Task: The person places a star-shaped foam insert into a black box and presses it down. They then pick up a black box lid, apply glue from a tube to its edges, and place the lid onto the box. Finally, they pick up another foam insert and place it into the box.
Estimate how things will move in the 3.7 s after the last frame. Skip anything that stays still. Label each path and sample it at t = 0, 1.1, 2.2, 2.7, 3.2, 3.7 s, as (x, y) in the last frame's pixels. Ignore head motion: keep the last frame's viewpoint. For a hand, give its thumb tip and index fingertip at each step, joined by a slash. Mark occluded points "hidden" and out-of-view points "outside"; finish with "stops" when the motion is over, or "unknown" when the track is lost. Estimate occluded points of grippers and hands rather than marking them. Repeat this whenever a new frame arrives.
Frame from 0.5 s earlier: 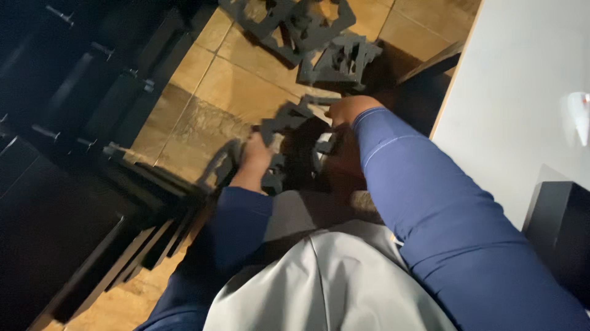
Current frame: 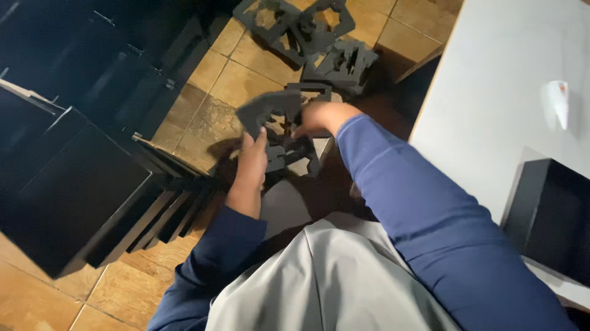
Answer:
gray foam insert with star-shaped cutout: (274, 120) (589, 239) (514, 236) (508, 226) (505, 212) (534, 224)
open black box: (551, 219) (558, 227) (530, 225) (530, 225) (530, 225) (539, 224)
left hand: (262, 134)/(245, 135) (571, 245)/(545, 219) (482, 219)/(474, 197) (486, 211)/(481, 191) (484, 201)/(484, 184) (474, 257)/(486, 248)
right hand: (291, 143)/(308, 134) outside (550, 259)/(562, 248) (539, 249)/(546, 236) (534, 232)/(548, 223) (547, 288)/(550, 289)

